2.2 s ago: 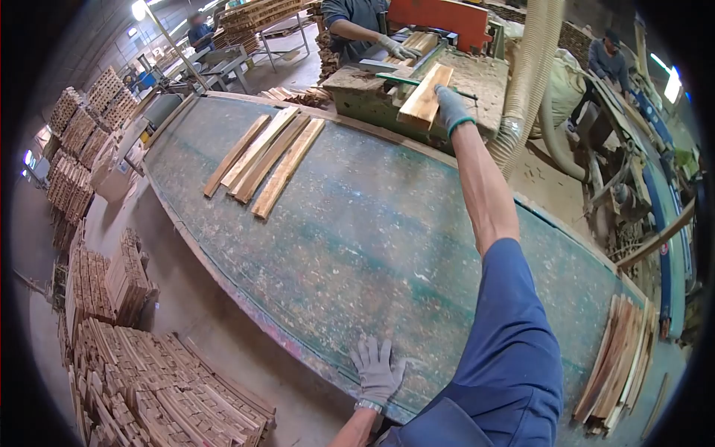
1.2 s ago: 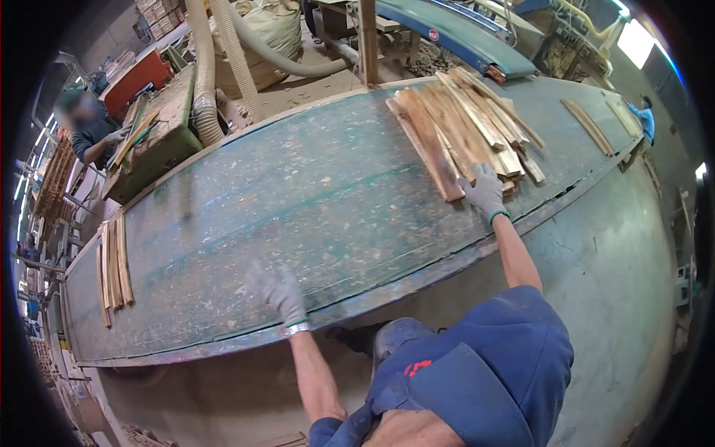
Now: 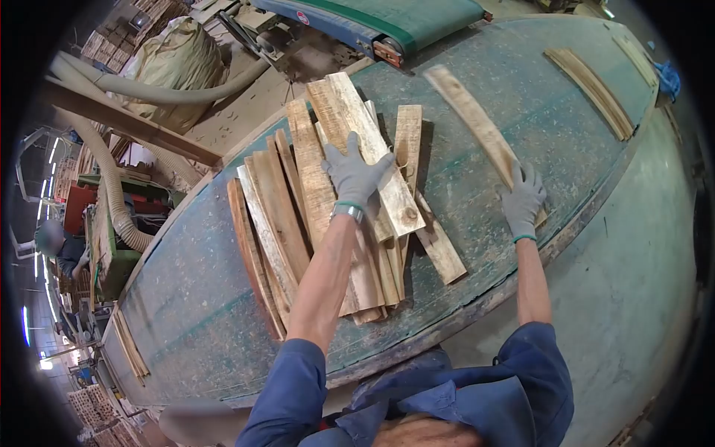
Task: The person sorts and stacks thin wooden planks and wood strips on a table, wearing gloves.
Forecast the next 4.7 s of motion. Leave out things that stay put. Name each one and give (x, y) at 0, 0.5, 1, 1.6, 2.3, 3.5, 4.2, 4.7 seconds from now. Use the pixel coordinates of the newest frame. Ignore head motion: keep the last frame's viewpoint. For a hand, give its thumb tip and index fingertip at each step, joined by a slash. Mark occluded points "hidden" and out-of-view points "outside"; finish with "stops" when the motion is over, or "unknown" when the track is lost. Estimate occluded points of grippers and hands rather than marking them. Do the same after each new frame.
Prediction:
knotted tan plank: (483, 134) (624, 130) stops
brown wooden plank: (408, 151) (458, 153) (467, 150) (553, 157) (574, 161) (614, 127) stops
wide pale plank: (374, 151) (430, 185) (416, 189) (449, 206) (454, 178) (518, 170) (536, 116) (543, 164)
light yellow plank: hidden hidden hidden (436, 141) (436, 141) (478, 206) (497, 187) (478, 187)
tan saw-marked plank: (332, 121) (332, 121) (382, 150) (420, 199) stops
left hand: (388, 158)/(348, 134) (444, 220)/(410, 179) (400, 199)/(397, 196) (477, 243)/(434, 212) (478, 229)/(439, 206) (501, 234)/(480, 209) (521, 213)/(500, 195) (490, 218)/(472, 203)
right hand: (499, 186)/(513, 158) (450, 181)/(456, 184) (448, 183)/(460, 165) (532, 163)/(548, 139) (547, 178)/(540, 158) (530, 235)/(518, 201) (558, 128)/(545, 112) (552, 195)/(545, 176)

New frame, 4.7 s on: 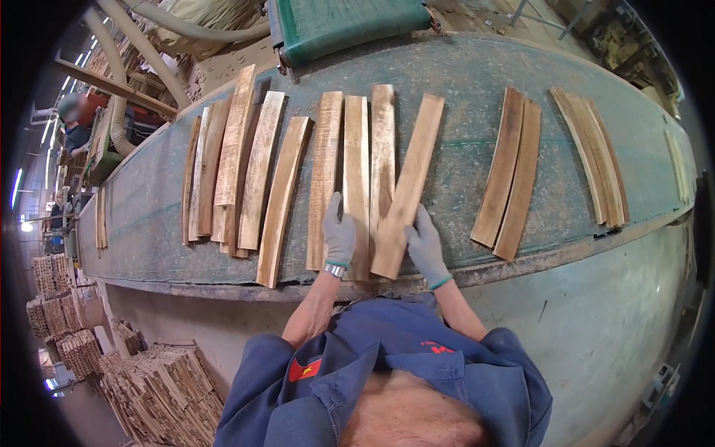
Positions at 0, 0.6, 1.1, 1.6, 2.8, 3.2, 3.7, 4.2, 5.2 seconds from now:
rough-sawn tan plank: (234, 136) (234, 136) (234, 136) (234, 136) (234, 133) (202, 154) (184, 166) (159, 188) (162, 197)
wide pale plank: (409, 184) (456, 165) (456, 165) (456, 165) (518, 160) (533, 168) stops
pale plank with reddish face: (382, 154) (399, 153) (414, 168) (416, 160) (507, 159) (522, 167) stops
light yellow plank: (356, 184) (372, 169) (368, 172) (368, 172) (493, 149) (509, 166) stops
tan saw-marked plank: (325, 179) (325, 179) (325, 179) (346, 168) (478, 147) (492, 166) stops
long golden plank: (283, 201) (283, 201) (283, 201) (283, 201) (283, 201) (283, 201) (278, 207) (290, 191) (328, 188)
whitish wooden plank: (260, 168) (260, 168) (260, 168) (260, 168) (260, 168) (260, 168) (260, 168) (260, 168) (292, 171)
light tan plank: hidden hidden hidden hidden (248, 184) (248, 184) (248, 184) (248, 184) (263, 182)
light tan plank: hidden hidden hidden hidden hidden (234, 174) (234, 174) (234, 174) (253, 181)
tan wooden plank: hidden hidden hidden hidden hidden hidden (231, 195) (231, 195) (223, 174)
white plank with reddish patch: (199, 173) (199, 173) (199, 173) (199, 173) (199, 173) (199, 173) (170, 194) (151, 213) (145, 216)
left hand: (345, 215)/(338, 195) (361, 199)/(352, 175) (316, 201)/(314, 186) (349, 178)/(332, 157) (248, 175)/(218, 158) (217, 199)/(191, 183) (193, 212)/(169, 197) (185, 211)/(163, 197) (231, 211)/(229, 197)
right hand: (414, 220)/(421, 199) (393, 251)/(409, 207) (432, 230)/(446, 205) (408, 212)/(420, 191) (469, 168)/(467, 146) (407, 226)/(416, 203) (265, 262)/(274, 232) (299, 258)/(307, 238) (259, 228)/(276, 213)

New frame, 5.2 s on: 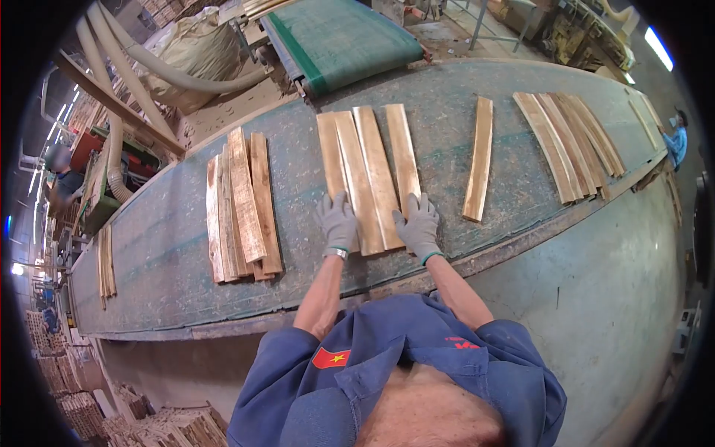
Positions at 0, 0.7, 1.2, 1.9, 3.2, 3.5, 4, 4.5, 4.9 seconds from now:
rough-sawn tan plank: (245, 196) (245, 192) (249, 200) (465, 154) (563, 118) (572, 114) (587, 117) (587, 117) hidden
long golden plank: (479, 159) (514, 132) hidden hidden hidden hidden hidden hidden hidden
whitish wooden plank: (404, 165) (501, 150) hidden hidden hidden hidden hidden hidden hidden
light tan plank: (378, 177) (483, 152) hidden hidden hidden hidden hidden hidden hidden
light tan plank: (356, 181) (467, 153) hidden hidden hidden hidden hidden hidden hidden
tan wooden plank: (333, 168) (449, 142) (505, 136) (551, 113) hidden hidden hidden hidden hidden
white plank with reddish patch: (214, 220) (216, 216) (218, 191) (405, 154) (475, 140) stops
speckled brown plank: hidden hidden hidden (419, 149) (494, 139) stops
white plank with dark edge: hidden hidden hidden hidden (518, 135) (532, 131) (532, 108) (516, 110) (520, 122)
rough golden plank: hidden hidden hidden hidden hidden hidden (539, 118) (527, 128) (528, 126)
smooth tan plank: hidden hidden hidden hidden (529, 147) (545, 140) (547, 123) (539, 122) (552, 117)
reddish tan plank: hidden hidden hidden hidden (547, 155) (561, 141) (557, 130) (551, 124) (573, 121)
left hand: (348, 206)/(342, 193) (235, 205)/(219, 209) (224, 212)/(222, 215) (447, 175)/(425, 170) (544, 168)/(531, 143) (566, 157)/(551, 137) (560, 131)/(544, 114) (540, 140)/(522, 118) (497, 136)/(476, 122)
right hand: (398, 213)/(416, 195) (456, 168)/(468, 151) (505, 154)/(517, 143) (554, 124)/(566, 119) (571, 153)/(571, 143) (579, 142)/(580, 134) (563, 153)/(567, 142) (559, 153)/(561, 138) (573, 141)/(577, 131)

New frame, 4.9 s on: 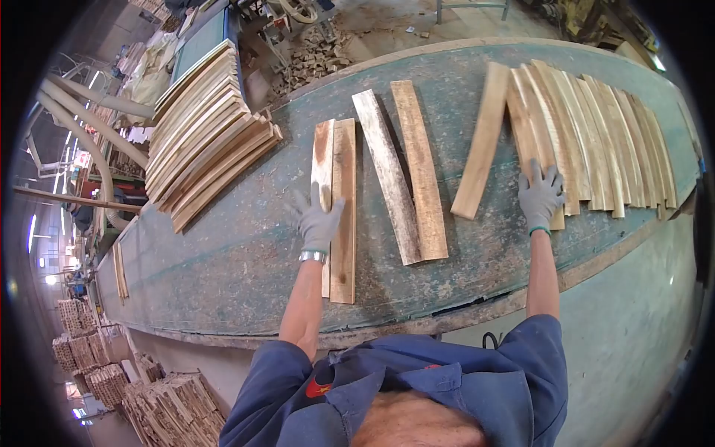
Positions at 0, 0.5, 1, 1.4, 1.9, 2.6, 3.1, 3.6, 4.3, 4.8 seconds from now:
white plank with reddish patch: (322, 201) (329, 190) (339, 189) (337, 192) (330, 204) (442, 182) stops
speckled brown plank: (344, 210) (358, 202) (362, 201) (364, 201) (364, 201) (388, 181) (427, 154) hidden hidden hidden
white plank with dark edge: (387, 177) (387, 177) (387, 177) (388, 159) (390, 191) (378, 190) (426, 147) hidden hidden hidden
smooth tan plank: (483, 140) (474, 139) (493, 157) (493, 157) (493, 157) (493, 157) hidden hidden hidden hidden
bunch of curved wooden planks: (207, 140) (207, 140) (207, 140) (207, 140) (207, 140) (207, 140) (183, 183) (202, 176) (158, 226) (172, 267)
left hand: (346, 200)/(321, 183) (378, 203)/(343, 179) (378, 200)/(349, 174) (354, 199)/(330, 179) (316, 207)/(309, 186) (313, 203)/(309, 178) (150, 163)/(142, 157) (163, 144)/(165, 148) (186, 194)/(192, 205) (193, 236)/(197, 247)
right hand: (520, 179)/(532, 161) (477, 188)/(493, 164) (448, 197)/(461, 171) (410, 220)/(425, 188) (422, 239)/(436, 215) (371, 234)/(378, 208) (381, 190)/(390, 165) (354, 168)/(361, 150) (261, 240)/(290, 222) (269, 217)/(296, 183)

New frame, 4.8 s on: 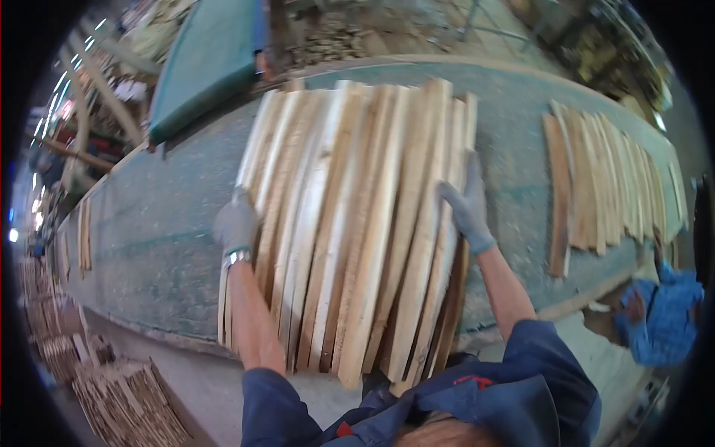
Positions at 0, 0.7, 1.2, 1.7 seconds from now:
bunch of curved wooden planks: (349, 229) (423, 326) (428, 321) (439, 274)
left hand: (245, 191)/(238, 212) (466, 307)/(458, 276) (452, 303)/(443, 267) (498, 268)/(497, 241)
right hand: (441, 183)/(470, 153) (485, 288)/(492, 279) (514, 290)/(512, 286) (520, 231)/(521, 230)

